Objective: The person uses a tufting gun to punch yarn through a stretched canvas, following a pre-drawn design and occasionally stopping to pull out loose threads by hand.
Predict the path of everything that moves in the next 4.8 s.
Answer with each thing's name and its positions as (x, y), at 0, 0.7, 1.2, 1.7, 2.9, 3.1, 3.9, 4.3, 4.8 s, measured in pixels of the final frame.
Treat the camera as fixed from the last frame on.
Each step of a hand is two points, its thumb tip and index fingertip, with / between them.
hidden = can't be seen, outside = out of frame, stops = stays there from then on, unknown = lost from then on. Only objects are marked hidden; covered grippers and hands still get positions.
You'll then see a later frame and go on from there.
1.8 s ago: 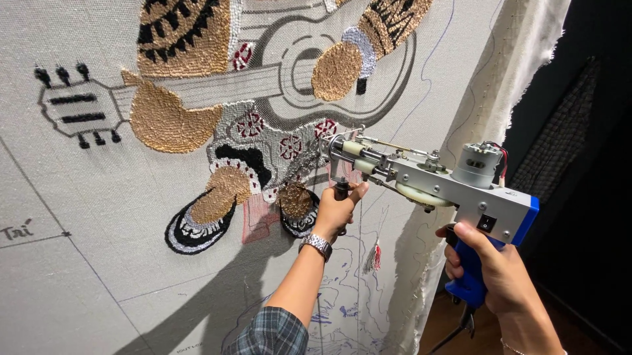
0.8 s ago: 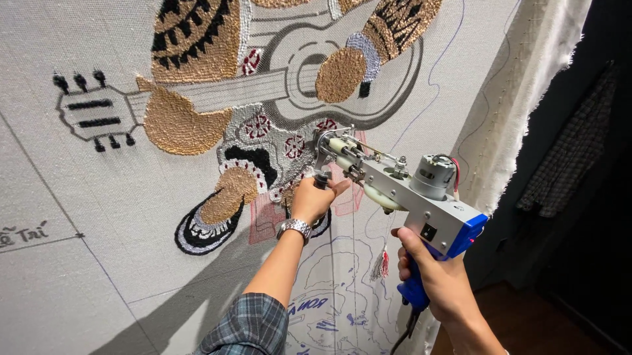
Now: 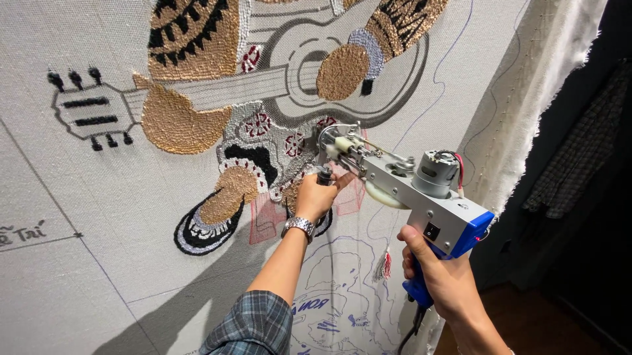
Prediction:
blue and silver tufting gun: (416, 201) (410, 200) (424, 203) (461, 210) (419, 201) (406, 200) (409, 203) (409, 200) (419, 201)
left hand: (352, 177)/(338, 189) (350, 177)/(340, 183) (357, 182)/(350, 179) (372, 195)/(369, 199) (355, 186)/(348, 192) (346, 183)/(341, 185) (345, 182)/(337, 183) (346, 179)/(338, 182) (347, 181)/(346, 170)
right hand: (407, 230)/(406, 236) (404, 230)/(400, 239) (417, 233)/(408, 235) (468, 247)/(446, 248) (417, 232)/(410, 238) (399, 231)/(393, 234) (401, 228)/(389, 243) (402, 228)/(388, 241) (418, 228)/(398, 237)

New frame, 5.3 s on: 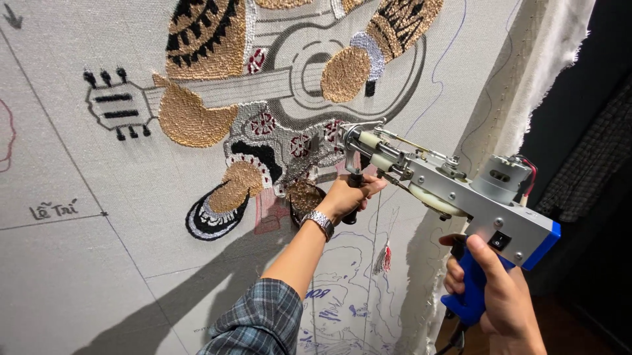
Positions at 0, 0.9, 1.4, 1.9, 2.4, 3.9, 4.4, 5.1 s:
blue and silver tufting gun: (467, 203) (466, 211) (461, 209) (466, 211) (463, 209) (427, 198) (397, 206) (401, 203)
left hand: (382, 185)/(381, 187) (325, 134)/(322, 138) (331, 161)/(329, 162) (334, 161)/(330, 162) (381, 195)/(377, 190) (365, 188)/(359, 190) (348, 182)/(338, 186) (337, 182)/(325, 189)
right hand: (472, 237)/(444, 243) (473, 244)/(445, 253) (468, 244)/(441, 252) (472, 245)/(444, 253) (467, 244)/(441, 252) (426, 226)/(421, 231) (384, 234)/(392, 238) (391, 231)/(381, 233)

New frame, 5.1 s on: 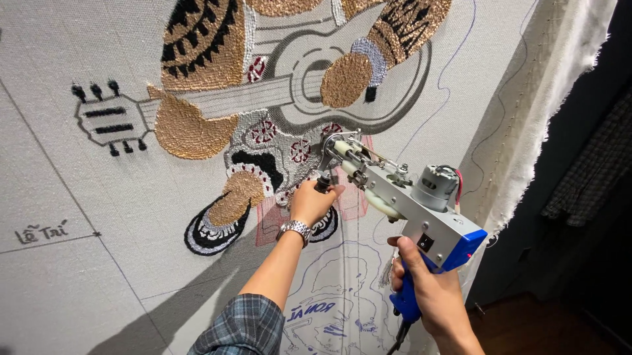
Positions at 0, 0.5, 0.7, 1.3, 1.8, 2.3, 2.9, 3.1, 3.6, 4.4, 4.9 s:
blue and silver tufting gun: (411, 212) (413, 208) (415, 208) (421, 208) (461, 206) (485, 211) (489, 215) (481, 211) (471, 207) (426, 201) (417, 198)
left hand: (344, 189)/(331, 196) (345, 186)/(331, 197) (347, 183)/(332, 197) (353, 182)/(338, 196) (374, 193)/(374, 190) (391, 195)/(386, 185) (388, 201)/(386, 203) (389, 197)/(388, 198) (381, 209)/(377, 210) (360, 189)/(354, 192) (332, 178)/(322, 181)
right hand: (402, 242)/(391, 244) (405, 235)/(395, 247) (406, 234)/(395, 246) (412, 235)/(402, 247) (471, 239)/(440, 246) (493, 246)/(456, 249) (501, 250)/(459, 250) (492, 246)/(453, 249) (484, 242)/(448, 250) (423, 229)/(409, 237) (415, 226)/(386, 240)

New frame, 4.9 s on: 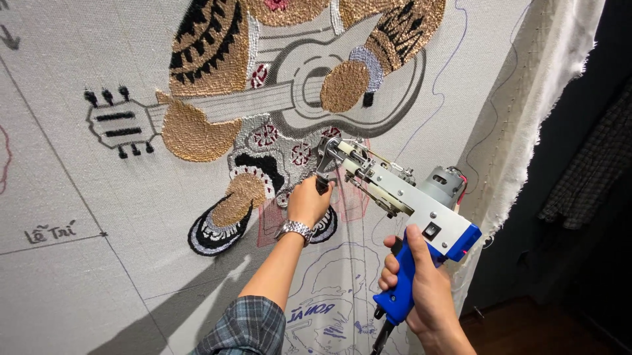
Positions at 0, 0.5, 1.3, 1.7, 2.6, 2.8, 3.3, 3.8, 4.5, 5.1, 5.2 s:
blue and silver tufting gun: (416, 202) (413, 200) (421, 200) (417, 198) (411, 209) (413, 208) (412, 210) (416, 211) (480, 213) (492, 221) (494, 222)
left hand: (333, 184)/(323, 187) (328, 183)/(319, 188) (331, 182)/(320, 185) (334, 180)/(325, 186) (344, 177)/(335, 186) (345, 177)/(336, 183) (345, 174)/(338, 183) (345, 173)/(339, 185) (387, 195)/(391, 195) (371, 173)/(364, 192) (351, 159)/(348, 164)
right hand: (414, 230)/(387, 243) (410, 225)/(386, 243) (423, 224)/(389, 240) (414, 229)/(392, 244) (402, 240)/(400, 250) (404, 240)/(402, 245) (403, 241)/(403, 247) (405, 244)/(408, 254) (490, 247)/(458, 249) (507, 253)/(466, 255) (508, 254)/(467, 256)

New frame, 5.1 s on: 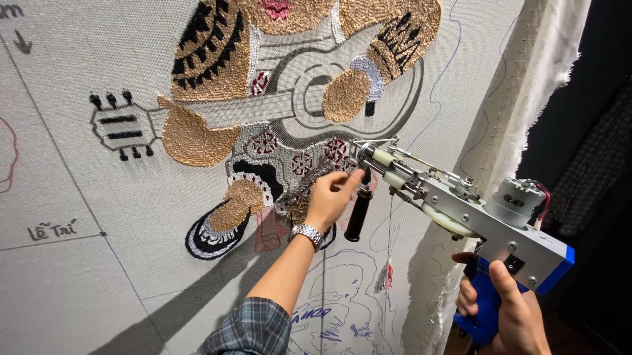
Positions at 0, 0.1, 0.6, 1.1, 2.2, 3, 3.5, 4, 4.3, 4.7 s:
blue and silver tufting gun: (483, 226) (484, 227) (471, 230) (469, 231) (472, 228) (470, 228) (466, 217) (458, 206) (457, 205) (448, 199)
left hand: (365, 178)/(358, 197) (345, 164)/(342, 169) (329, 152)/(327, 152) (335, 158)/(330, 159) (333, 154)/(331, 157) (328, 162)/(325, 163) (373, 201)/(368, 198) (376, 198)/(376, 204) (374, 199)/(374, 207) (371, 192)/(370, 198)
right hand: (497, 258)/(458, 260) (498, 259)/(458, 261) (484, 262)/(447, 268) (483, 263)/(445, 268) (488, 262)/(448, 269) (483, 260)/(447, 270) (482, 251)/(445, 260) (474, 241)/(440, 251) (472, 239)/(438, 250) (460, 228)/(429, 242)

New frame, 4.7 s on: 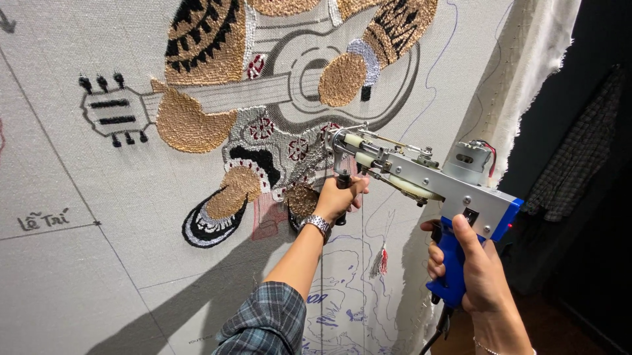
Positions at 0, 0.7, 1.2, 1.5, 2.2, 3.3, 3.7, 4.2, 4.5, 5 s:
blue and silver tufting gun: (445, 187) (401, 191) (410, 190) (410, 191) (413, 188) (461, 204) (455, 201) (453, 197) (433, 186) (417, 193)
left hand: (368, 182)/(366, 188) (330, 181)/(323, 182) (320, 179)/(309, 178) (319, 183)/(310, 177) (321, 180)/(312, 172) (376, 190)/(375, 194) (374, 194)/(373, 195) (374, 193)/(371, 192) (365, 181)/(363, 185) (353, 177)/(351, 187)
right hand: (459, 215)/(427, 229) (394, 220)/(389, 225) (397, 219)/(377, 229) (397, 218)/(380, 232) (405, 217)/(384, 231) (462, 243)/(430, 242) (458, 238)/(429, 243) (457, 233)/(427, 238) (434, 220)/(409, 229) (408, 225)/(393, 235)

